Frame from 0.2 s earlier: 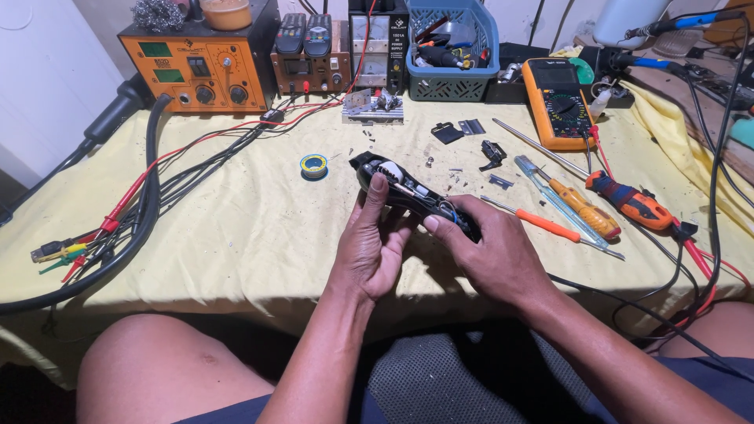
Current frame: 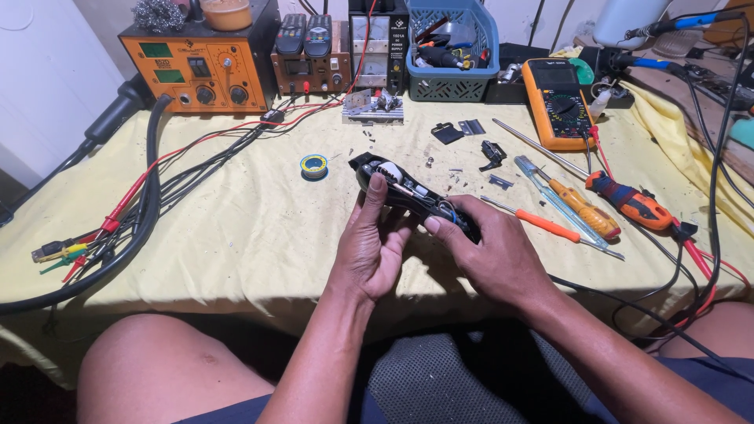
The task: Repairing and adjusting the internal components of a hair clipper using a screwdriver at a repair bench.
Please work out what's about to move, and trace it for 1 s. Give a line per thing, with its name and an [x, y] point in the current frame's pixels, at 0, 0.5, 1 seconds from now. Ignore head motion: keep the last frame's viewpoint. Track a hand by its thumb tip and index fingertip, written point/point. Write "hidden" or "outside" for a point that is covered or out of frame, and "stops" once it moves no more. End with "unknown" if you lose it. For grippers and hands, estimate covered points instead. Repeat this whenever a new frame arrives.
open black hair clipper: [410, 194] [389, 209] [384, 214]
thin orange-handled screwdriver: [533, 220] [530, 218] [528, 185]
left hand: [383, 177]/[385, 168] [344, 178]/[393, 179] [343, 177]/[395, 181]
right hand: [430, 218]/[436, 208] [531, 218]/[535, 206] [537, 195]/[533, 203]

